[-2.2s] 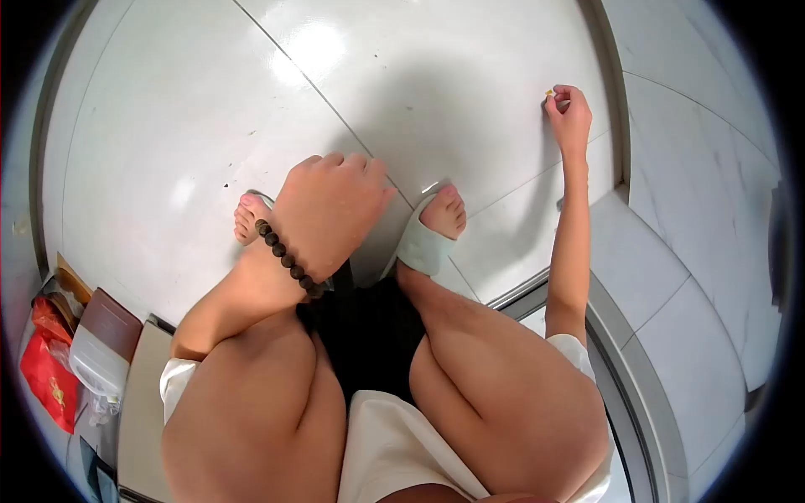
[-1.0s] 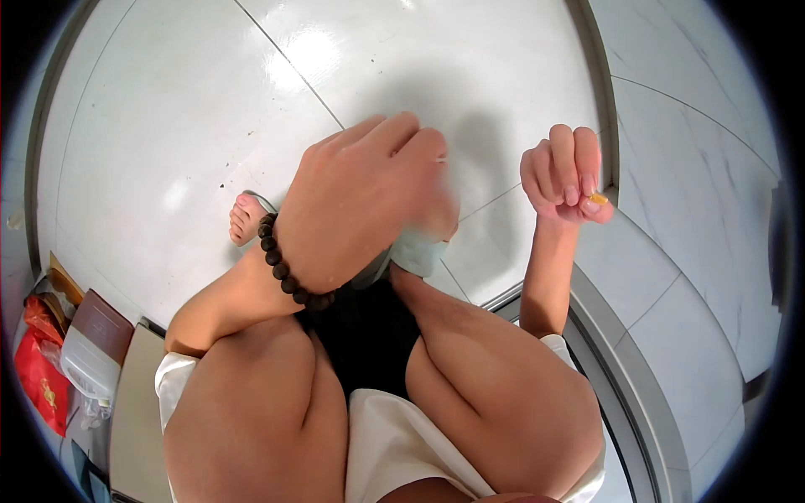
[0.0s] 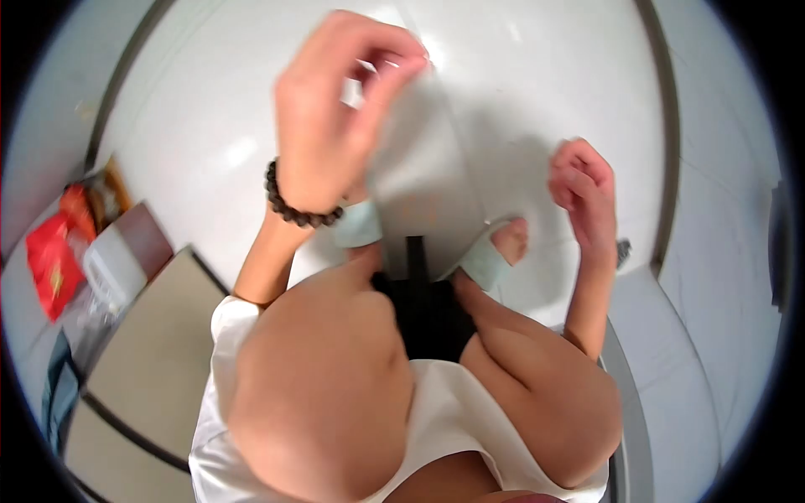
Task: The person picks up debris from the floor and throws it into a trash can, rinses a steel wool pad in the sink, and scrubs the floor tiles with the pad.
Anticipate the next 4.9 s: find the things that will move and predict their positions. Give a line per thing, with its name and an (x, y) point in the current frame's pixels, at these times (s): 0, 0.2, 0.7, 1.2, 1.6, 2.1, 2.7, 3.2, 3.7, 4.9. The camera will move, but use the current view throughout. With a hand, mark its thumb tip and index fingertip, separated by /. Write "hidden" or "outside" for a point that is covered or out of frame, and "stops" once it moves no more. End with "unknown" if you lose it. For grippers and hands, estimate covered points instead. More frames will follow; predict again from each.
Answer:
steel wool pad: (623, 253) (623, 253) hidden hidden hidden (594, 240) (611, 208) hidden hidden hidden
left hand: (404, 62)/(405, 52) (113, 185)/(112, 186) (116, 327)/(113, 327) (245, 398)/(247, 402) (245, 388)/(250, 394) (194, 169)/(184, 179) (347, 30)/(330, 34) outside unknown
right hand: (561, 170)/(562, 167) (554, 157)/(551, 160) (541, 117)/(536, 123) (558, 118)/(551, 122) (567, 120)/(561, 125) (594, 230)/(616, 238) (619, 195)/(624, 186) unknown

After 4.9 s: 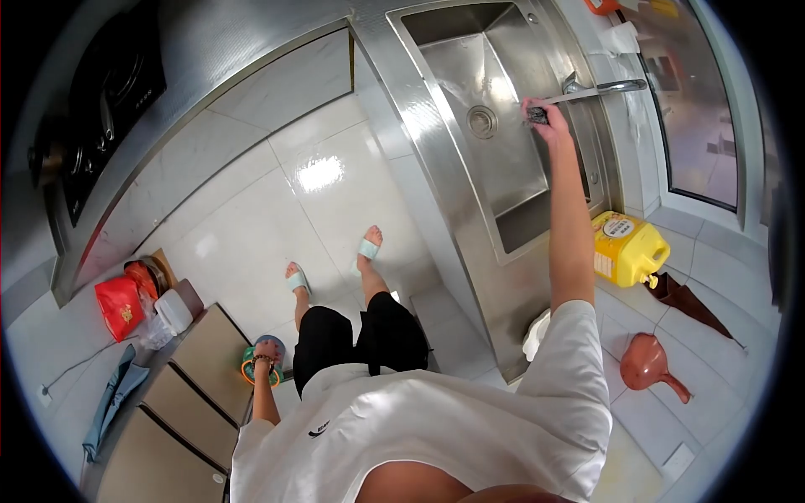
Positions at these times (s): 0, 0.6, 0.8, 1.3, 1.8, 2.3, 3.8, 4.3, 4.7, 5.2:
steel wool pad: (537, 116) (534, 96) (534, 100) (521, 97) (528, 102) (560, 76) (640, 263) (636, 272) stops
chrome faucet handle: (572, 83) (572, 83) (572, 83) (572, 83) (572, 83) (574, 82) (583, 97) (583, 97) hidden hidden
left hand: (269, 341)/(276, 346) (263, 349)/(270, 355) (265, 352)/(273, 359) (264, 355)/(273, 361) (267, 353)/(275, 358) (267, 354)/(275, 360) (262, 329)/(269, 334) (257, 323)/(265, 328) (265, 321)/(272, 326) (268, 312)/(275, 317)
right hand: (535, 97)/(533, 97) (536, 84)/(530, 87) (526, 89)/(525, 89) (517, 94)/(516, 97) (526, 88)/(522, 88) (551, 80)/(564, 67) (663, 292)/(653, 251) (657, 274)/(643, 250) (656, 276)/(640, 255) (652, 272)/(635, 251)

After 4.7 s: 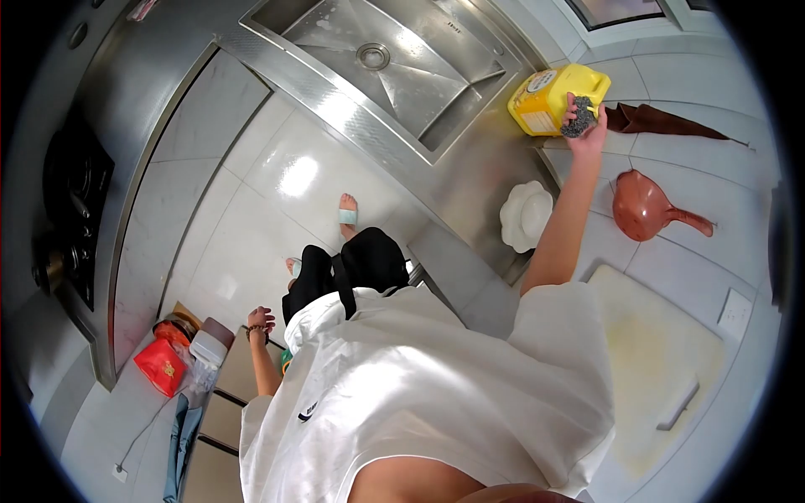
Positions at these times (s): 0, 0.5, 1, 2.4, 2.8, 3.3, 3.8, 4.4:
steel wool pad: (580, 117) (574, 116) (579, 114) (429, 74) (444, 104) (425, 118) stops
left hand: (261, 307)/(269, 310) (260, 298)/(268, 301) (256, 305)/(265, 307) (250, 335)/(258, 337) (249, 350)/(258, 354) (369, 164)/(366, 156) (502, 156)/(511, 136) (505, 158)/(515, 137)
right hand: (601, 106)/(572, 94) (595, 104)/(566, 93) (598, 102)/(570, 92) (443, 55)/(418, 60) (459, 91)/(438, 91) (443, 106)/(430, 105) (443, 115)/(430, 107) (444, 115)/(433, 105)

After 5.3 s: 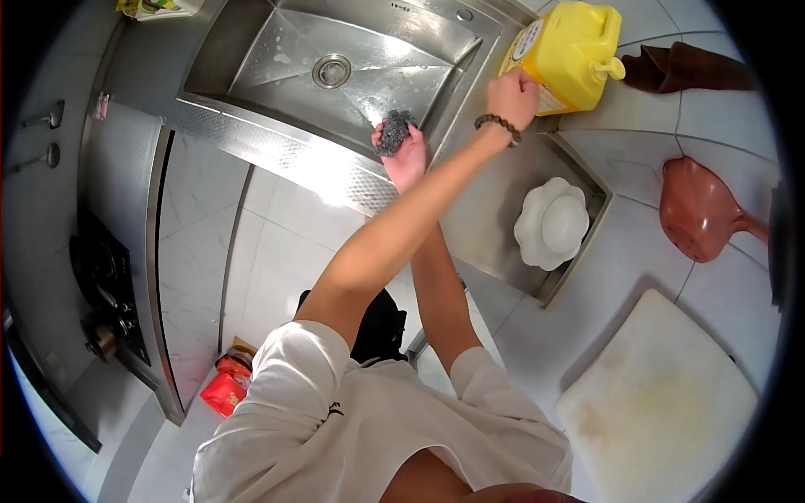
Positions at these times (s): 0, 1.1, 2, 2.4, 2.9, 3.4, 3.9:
left hand: (525, 80)/(530, 87) (503, 134)/(511, 107) (501, 60)/(498, 62) (570, 47)/(590, 62) (536, 73)/(551, 90) (511, 142)/(520, 120) (440, 67)/(407, 46)

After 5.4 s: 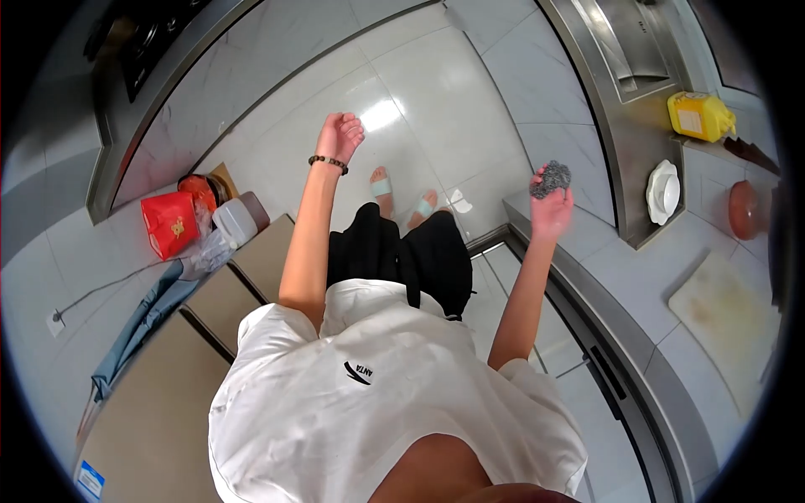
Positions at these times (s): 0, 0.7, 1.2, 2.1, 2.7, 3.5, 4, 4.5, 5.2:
steel wool pad: (550, 180) (487, 187) (452, 159) (405, 133) (411, 126) (374, 148) (379, 126) (387, 110) (409, 117)
left hand: (342, 112)/(352, 117) (338, 189)/(346, 191) (349, 162)/(355, 166) (376, 149)/(371, 151) (372, 155)/(367, 156) (359, 149)/(351, 154) (345, 148)/(339, 155) (343, 147)/(339, 155) (357, 145)/(351, 151)
right hand: (568, 186)/(555, 166) (494, 185)/(489, 178) (451, 154)/(457, 151) (405, 135)/(406, 136) (412, 131)/(411, 128) (376, 153)/(374, 151) (382, 130)/(379, 128) (387, 114)/(385, 111) (410, 121)/(408, 117)

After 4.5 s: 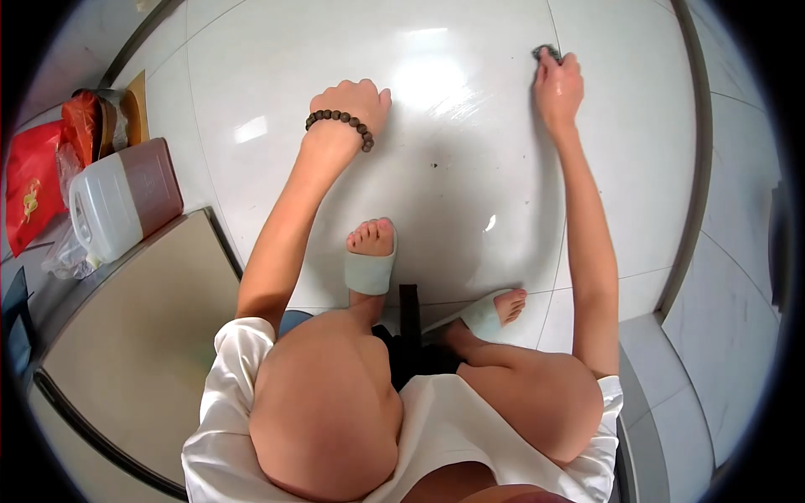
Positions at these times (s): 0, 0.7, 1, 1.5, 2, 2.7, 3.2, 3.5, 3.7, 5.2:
steel wool pad: (546, 55) (584, 104) (509, 132) (631, 174) (503, 184) (517, 198) (634, 220) (537, 206) (582, 201) (554, 238)
left hand: (381, 91)/(359, 110) (431, 103)/(403, 112) (451, 129)/(421, 133) (475, 151)/(444, 154) (493, 163)/(461, 161) (495, 184)/(466, 178) (521, 237)/(498, 225) (527, 237)/(504, 225) (526, 233)/(503, 222) (531, 238)/(508, 222)
right hand: (540, 65)/(537, 54) (580, 114)/(581, 102) (506, 141)/(505, 137) (627, 180)/(629, 171) (499, 198)/(498, 185) (509, 213)/(514, 200) (628, 223)/(630, 219) (532, 223)/(538, 208) (574, 212)/(579, 200) (546, 248)/(549, 238)

